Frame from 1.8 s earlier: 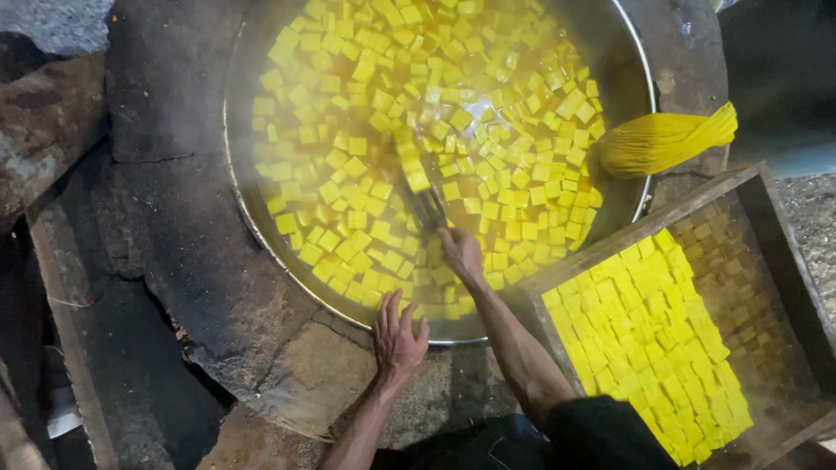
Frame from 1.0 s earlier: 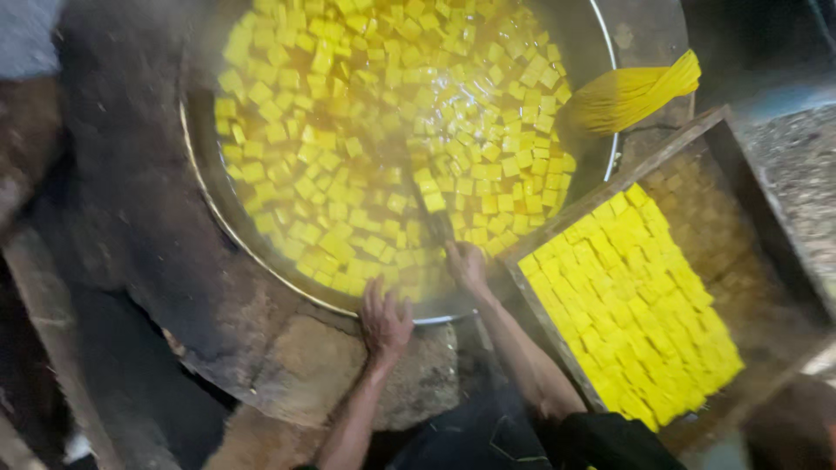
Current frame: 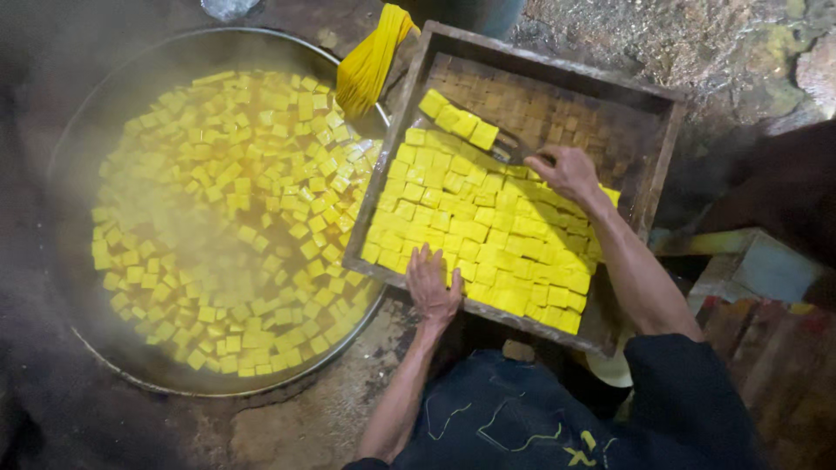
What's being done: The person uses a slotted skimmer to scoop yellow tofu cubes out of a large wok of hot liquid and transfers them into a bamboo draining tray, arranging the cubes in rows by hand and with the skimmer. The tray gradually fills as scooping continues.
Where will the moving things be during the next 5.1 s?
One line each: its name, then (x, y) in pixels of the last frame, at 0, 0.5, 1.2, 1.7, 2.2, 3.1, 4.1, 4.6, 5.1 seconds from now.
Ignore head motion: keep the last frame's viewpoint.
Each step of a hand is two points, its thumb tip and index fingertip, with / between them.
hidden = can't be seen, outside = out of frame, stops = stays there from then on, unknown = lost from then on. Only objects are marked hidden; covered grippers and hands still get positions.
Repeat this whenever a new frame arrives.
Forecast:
dark slotted skimmer: (494, 146) (502, 116) (505, 105) (489, 132) (303, 267) (256, 251) (290, 251) (216, 231) (468, 168)
row of yellow tofu cubes: (458, 120) (444, 124) (442, 125) (442, 125) hidden hidden hidden hidden hidden
row of yellow tofu cubes: hidden hidden hidden hidden hidden (241, 237) (280, 238) (190, 200) (432, 135)
left hand: (458, 270)/(437, 250) (452, 267)/(427, 249) (454, 268)/(434, 252) (459, 266)/(439, 249) (323, 331)/(294, 331) (339, 334)/(316, 330) (341, 335)/(322, 331) (334, 335)/(314, 331) (334, 323)/(309, 321)
right hand: (524, 160)/(535, 154) (523, 154)/(533, 141) (528, 142)/(534, 126) (519, 162)/(524, 153) (348, 282)/(361, 296) (278, 261)/(293, 260) (300, 262)/(318, 264) (248, 248)/(253, 254) (506, 202)/(507, 195)

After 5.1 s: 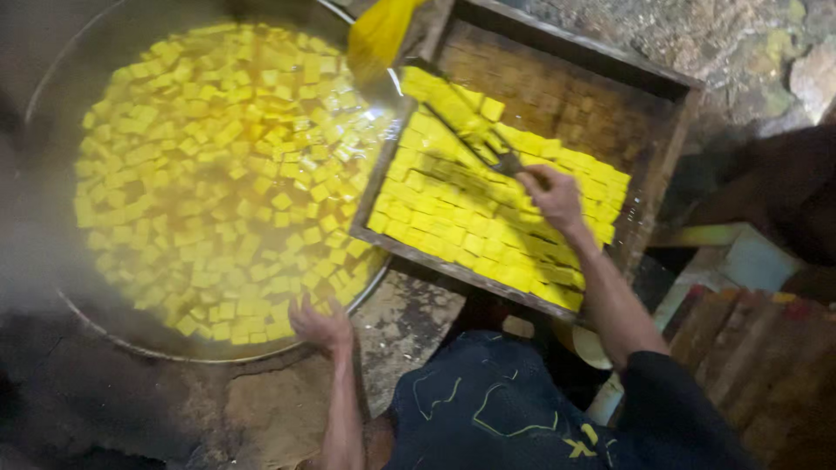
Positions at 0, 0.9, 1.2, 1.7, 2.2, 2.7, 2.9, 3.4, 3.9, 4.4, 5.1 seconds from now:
dark slotted skimmer: (483, 141) (578, 123) (520, 110) (311, 255) (276, 238) (256, 232) (291, 242) (289, 227) (244, 227) (287, 194) (636, 142)
row of yellow tofu cubes: (447, 104) (517, 119) hidden hidden hidden hidden hidden hidden hidden hidden hidden
row of yellow tofu cubes: hidden hidden hidden hidden (241, 216) (226, 213) (270, 224) (264, 212) (224, 216) (258, 173) (609, 122)
left hand: (333, 294)/(307, 290) (461, 231)/(442, 212) (429, 249)/(405, 233) (330, 302)/(300, 298) (338, 304)/(314, 300) (339, 305)/(317, 300) (340, 306)/(319, 302) (338, 306)/(319, 301) (334, 307)/(315, 303) (328, 299)/(303, 296) (437, 236)/(419, 221)
right hand: (521, 178)/(521, 172) (605, 168)/(614, 155) (539, 181)/(538, 181) (335, 263)/(351, 264) (296, 252)/(311, 255) (280, 246)/(293, 247) (318, 257)/(331, 262) (301, 244)/(319, 238) (262, 240)/(279, 232) (345, 221)/(347, 219) (678, 177)/(686, 172)

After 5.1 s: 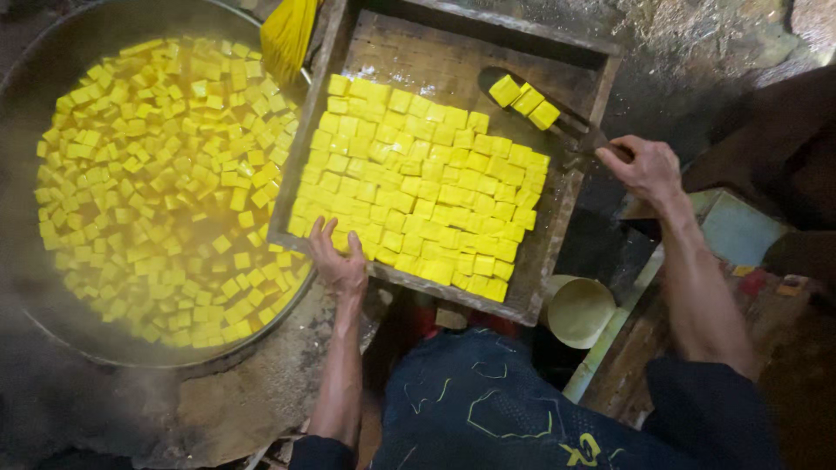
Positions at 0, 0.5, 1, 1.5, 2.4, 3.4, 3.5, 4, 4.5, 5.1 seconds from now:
dark slotted skimmer: (558, 119) (573, 130) (582, 142) (247, 250) (201, 222) (618, 180) (631, 200) (638, 213) (352, 203) (266, 257)
row of yellow tofu cubes: (525, 102) (514, 133) (514, 133) hidden hidden hidden hidden hidden hidden hidden
yellow tofu cube: hidden hidden hidden hidden (201, 191) (555, 142) stops
left hand: (354, 236)/(334, 223) (477, 142)/(465, 122) (479, 169)/(484, 141) (261, 306)/(239, 304) (285, 309)/(276, 310) (515, 185)/(509, 162) (552, 173)/(554, 143) (512, 205)/(513, 179) (234, 303)/(207, 300) (247, 313)/(227, 313)
right hand: (601, 153)/(613, 146) (618, 166)/(637, 160) (621, 187)/(640, 179) (301, 263)/(310, 274) (241, 247)/(250, 253) (604, 256)/(622, 242) (609, 272)/(622, 260) (623, 281)/(632, 272) (388, 231)/(392, 237) (281, 268)/(307, 264)

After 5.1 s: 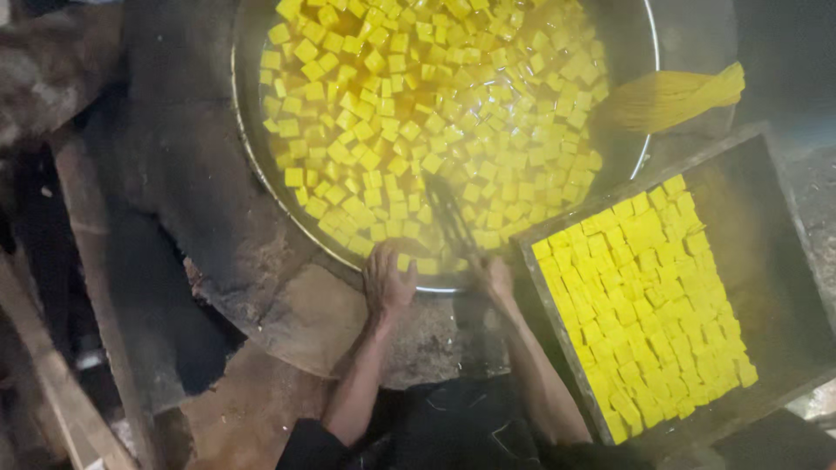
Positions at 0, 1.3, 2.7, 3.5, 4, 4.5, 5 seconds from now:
dark slotted skimmer: (453, 225) (452, 178) (461, 140) (449, 180) (447, 197) (428, 183) (430, 161)
row of yellow tofu cubes: hidden (433, 149) (455, 104) (443, 155) (436, 176) (414, 156) (419, 125)
right hand: (463, 250)/(475, 262) (462, 209)/(470, 213) (461, 171)/(468, 177) (459, 224)/(454, 228) (454, 217)/(463, 224) (435, 200)/(443, 204) (444, 206)/(443, 208)

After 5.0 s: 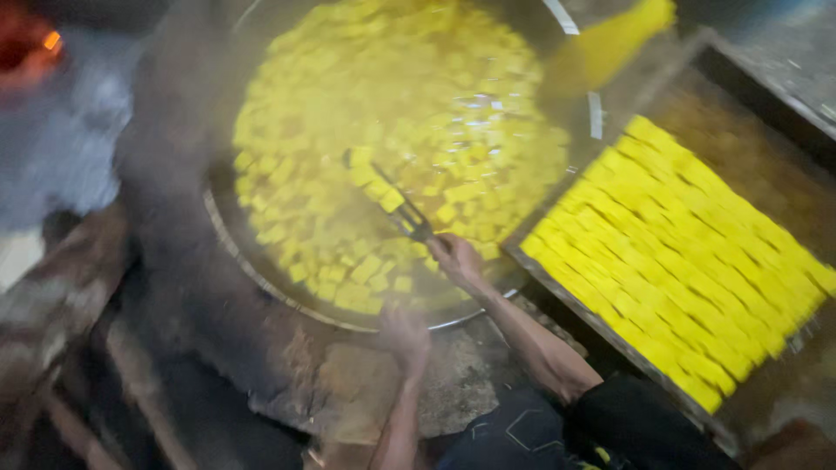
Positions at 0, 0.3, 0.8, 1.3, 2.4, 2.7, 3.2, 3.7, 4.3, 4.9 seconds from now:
dark slotted skimmer: (398, 209) (525, 189) (745, 164) (735, 168) (787, 184) (502, 188) (438, 247) (388, 198) (436, 219) (434, 191)
row of yellow tofu cubes: (375, 183) (504, 156) (733, 117) (695, 132) hidden hidden hidden hidden hidden hidden
row of yellow tofu cubes: hidden hidden hidden hidden hidden hidden hidden (357, 167) (432, 211) (417, 163)
left hand: (420, 310)/(404, 300) (413, 303)/(400, 296) (472, 233)/(466, 221) (632, 124)/(639, 106) (478, 238)/(475, 212) (414, 304)/(384, 290) (435, 299)/(405, 286) stops
right hand: (426, 242)/(431, 243) (561, 249)/(563, 239) (756, 213)/(770, 204) (758, 238)/(767, 216) (776, 246)/(792, 224) (555, 275)/(545, 271) (470, 270)/(478, 270) (399, 216)/(411, 223) (456, 252)/(462, 258) (438, 206)/(449, 204)

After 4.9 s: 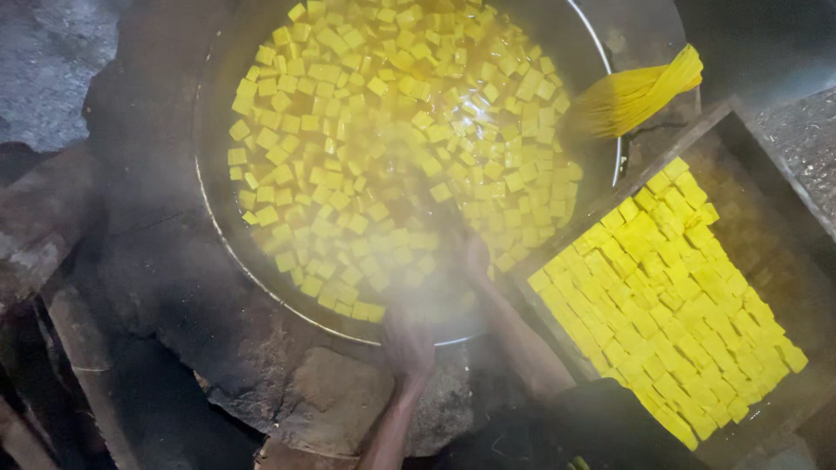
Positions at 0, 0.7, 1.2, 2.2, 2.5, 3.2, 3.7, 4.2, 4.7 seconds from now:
dark slotted skimmer: (444, 206) (441, 154) (721, 267) (804, 292) (788, 305) (517, 251) (439, 254) (424, 219) (411, 213)
row of yellow tofu cubes: (432, 175) (442, 115) (718, 229) (765, 265) (755, 260) hidden hidden hidden hidden
left hand: (427, 320)/(401, 302) (425, 318)/(397, 298) (420, 309)/(393, 296) (766, 249)/(786, 213) (736, 277)/(742, 240) (423, 317)/(395, 299) (424, 319)/(398, 301) (425, 322)/(403, 305) (422, 322)/(403, 306)
right hand: (446, 223)/(455, 221) (448, 204)/(445, 202) (737, 322)/(740, 316) (811, 357)/(832, 350) (801, 374)/(820, 367) (553, 327)/(539, 334) (456, 279)/(465, 286) (438, 247)/(443, 252) (421, 244)/(420, 255)

